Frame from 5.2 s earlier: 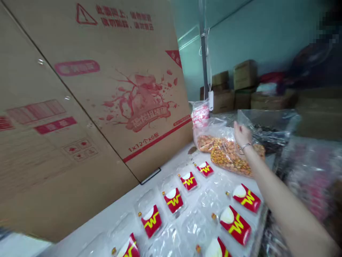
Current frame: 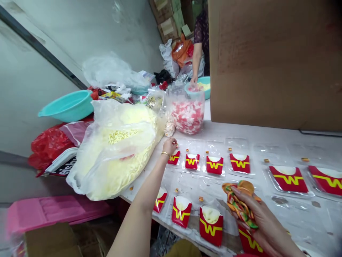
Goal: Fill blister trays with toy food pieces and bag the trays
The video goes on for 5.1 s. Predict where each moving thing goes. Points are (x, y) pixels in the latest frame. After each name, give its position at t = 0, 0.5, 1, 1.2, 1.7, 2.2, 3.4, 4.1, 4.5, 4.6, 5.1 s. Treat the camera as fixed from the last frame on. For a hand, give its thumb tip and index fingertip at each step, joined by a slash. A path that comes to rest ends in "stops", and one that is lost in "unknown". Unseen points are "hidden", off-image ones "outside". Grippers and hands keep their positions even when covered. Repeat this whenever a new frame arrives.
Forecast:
handful of toy pizzas: (240, 202) (229, 186) (225, 183) (223, 181) (224, 180) (227, 181) (248, 183) (262, 188) (270, 188) (274, 189) (309, 199)
round toy pizza: hidden (218, 174) (209, 164) (214, 172) (191, 146) (195, 144) stops
round toy pizza: hidden hidden hidden hidden (213, 170) (216, 171) (228, 145) stops
round toy pizza: hidden hidden hidden hidden hidden hidden (249, 163) (243, 140) (265, 141) stops
left hand: (176, 144)/(177, 143) (219, 175)/(217, 175) (207, 160)/(203, 162) (214, 168)/(210, 170) (193, 146)/(194, 148) (206, 156)/(209, 153) (251, 166)/(249, 167) (240, 142)/(240, 144) (256, 154)/(259, 154) (274, 167)/(272, 167) (308, 181)/(303, 180)
right hand: (235, 190)/(229, 187) (224, 175)/(222, 180) (221, 172)/(216, 172) (218, 171)/(216, 174) (219, 171)/(219, 174) (223, 172)/(222, 175) (242, 173)/(238, 175) (258, 177)/(248, 177) (265, 177)/(255, 178) (269, 177)/(260, 179) (303, 184)/(293, 188)

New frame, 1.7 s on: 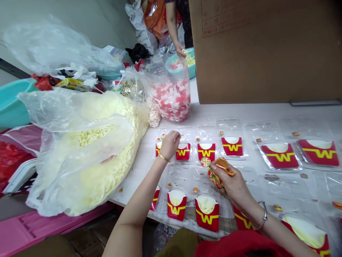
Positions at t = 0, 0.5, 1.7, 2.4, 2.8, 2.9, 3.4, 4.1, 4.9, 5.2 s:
handful of toy pizzas: (218, 173) (221, 174) (243, 173) (258, 176) (266, 176) (271, 176) (307, 182) (325, 192) outside outside
round toy pizza: (205, 162) (208, 163) (219, 132) stops
round toy pizza: hidden hidden (247, 154) (236, 123) (262, 124) stops
round toy pizza: hidden hidden hidden hidden hidden hidden (335, 163) (280, 131) hidden hidden
round toy pizza: hidden hidden hidden hidden hidden hidden hidden hidden outside (331, 122)
left hand: (181, 137)/(182, 139) (196, 148)/(199, 143) (246, 155)/(244, 155) (231, 126)/(231, 128) (249, 139)/(252, 137) (270, 152)/(267, 152) (305, 163)/(300, 162) (271, 130)/(273, 129) (334, 128)/(324, 130) (317, 125)/(311, 130)
right hand: (212, 165)/(211, 166) (216, 165)/(215, 167) (237, 163)/(231, 165) (253, 165)/(242, 165) (261, 165)/(250, 165) (265, 165)/(255, 166) (302, 168)/(289, 172) (327, 180)/(305, 171) outside/(327, 170) outside

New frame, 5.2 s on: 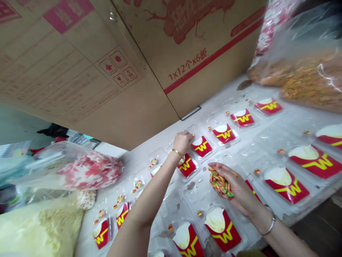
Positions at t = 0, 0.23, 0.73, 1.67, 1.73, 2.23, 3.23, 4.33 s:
handful of toy pizzas: (220, 183) (225, 178) (243, 185) (270, 163) (271, 163) (277, 155) (295, 138) (318, 145)
round toy pizza: (191, 136) (193, 135) (198, 144) stops
round toy pizza: hidden hidden (227, 161) (190, 133) stops
round toy pizza: hidden hidden hidden hidden hidden (250, 110) (238, 102) (238, 102)
round toy pizza: hidden hidden hidden hidden hidden hidden (300, 105) (301, 76)
left hand: (192, 137)/(194, 140) (197, 140)/(199, 140) (235, 163)/(231, 164) (245, 135)/(251, 127) (259, 144)/(265, 137) (252, 111)/(248, 113) (285, 111)/(275, 114) (326, 130)/(311, 130)
right hand: (217, 168)/(210, 166) (226, 163)/(216, 160) (237, 167)/(231, 168) (272, 145)/(262, 153) (273, 143)/(261, 152) (278, 140)/(266, 142) (302, 122)/(291, 129) (331, 133)/(313, 132)

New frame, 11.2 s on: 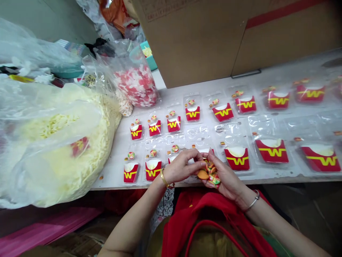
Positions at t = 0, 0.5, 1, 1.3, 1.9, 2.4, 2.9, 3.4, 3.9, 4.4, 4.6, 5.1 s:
handful of toy pizzas: (209, 173) (214, 176) (225, 168) (232, 166) (256, 169) (268, 166) (303, 160) (318, 159) outside outside outside outside
round toy pizza: (205, 161) (205, 159) (201, 141) (201, 139) (201, 139) (201, 139) (201, 139) (201, 139) hidden hidden hidden hidden
round toy pizza: hidden hidden hidden hidden hidden (261, 153) (271, 125) hidden hidden hidden hidden hidden
round toy pizza: hidden hidden hidden hidden hidden hidden hidden (296, 145) (313, 127) (329, 124) (336, 123) outside
left hand: (206, 163)/(204, 166) (207, 154)/(204, 157) (202, 139)/(201, 136) (227, 164)/(226, 165) (235, 132)/(233, 133) (263, 154)/(257, 150) (273, 123)/(275, 125) (307, 138)/(300, 136) (326, 122)/(323, 123) outside outside outside
right hand: (210, 152)/(200, 158) (210, 158)/(206, 160) (230, 150)/(220, 154) (237, 146)/(226, 152) (266, 150)/(252, 154) (270, 148)/(262, 149) (312, 143)/(298, 145) (321, 140)/(308, 144) outside outside outside outside

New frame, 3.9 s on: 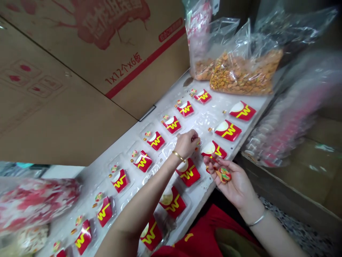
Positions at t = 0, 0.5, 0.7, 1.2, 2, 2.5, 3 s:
handful of toy pizzas: (223, 173) (226, 161) (223, 155) (233, 151) (239, 139) (243, 131) (240, 136)
round toy pizza: (198, 143) (200, 140) (201, 139) (204, 135) hidden hidden hidden
round toy pizza: hidden hidden (212, 142) (214, 119) (217, 115) stops
round toy pizza: hidden hidden hidden hidden hidden (244, 128) (234, 119)
left hand: (199, 139)/(199, 139) (211, 141)/(212, 145) (221, 146)/(212, 141) (213, 117)/(214, 115) (236, 133)/(240, 132) (245, 132)/(245, 131) (238, 121)/(233, 125)
right hand: (218, 161)/(215, 156) (232, 142)/(223, 139) (230, 138)/(224, 132) (241, 133)/(233, 133) (247, 119)/(234, 118) (250, 113)/(235, 115) (241, 118)/(234, 117)

